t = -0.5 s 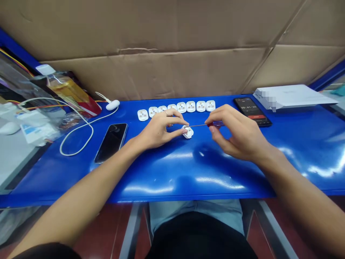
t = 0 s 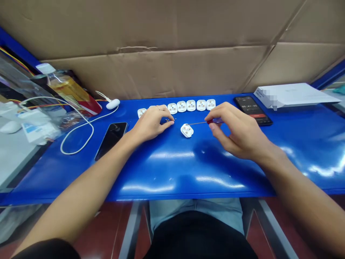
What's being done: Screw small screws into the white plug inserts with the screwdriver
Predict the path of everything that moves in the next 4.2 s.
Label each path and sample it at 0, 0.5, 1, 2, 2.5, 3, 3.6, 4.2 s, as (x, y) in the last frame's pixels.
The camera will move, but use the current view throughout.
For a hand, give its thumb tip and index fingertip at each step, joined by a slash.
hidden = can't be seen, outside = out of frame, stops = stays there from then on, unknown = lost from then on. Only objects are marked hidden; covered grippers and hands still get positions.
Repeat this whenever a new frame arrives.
left hand: (173, 122)/(174, 122) (178, 119)/(179, 114) (188, 135)/(190, 123) (189, 135)/(190, 125) stops

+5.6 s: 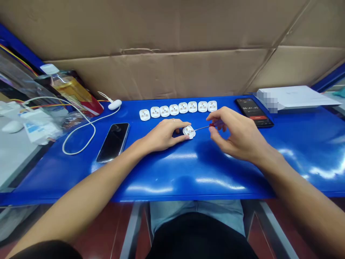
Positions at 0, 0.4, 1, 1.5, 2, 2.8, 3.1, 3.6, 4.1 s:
left hand: (191, 138)/(194, 127) (190, 138)/(193, 126) (190, 137)/(194, 123) (189, 136)/(195, 123) (185, 124)/(186, 126) (182, 129)/(187, 123) (181, 129)/(187, 123) (184, 125)/(183, 126) (174, 119)/(175, 116)
right hand: (210, 129)/(207, 122) (212, 130)/(207, 124) (211, 126)/(209, 125) (209, 130)/(207, 128) (213, 126)/(209, 122) (208, 133)/(203, 133) (208, 133)/(203, 133) (213, 128)/(205, 127) (209, 129)/(202, 121)

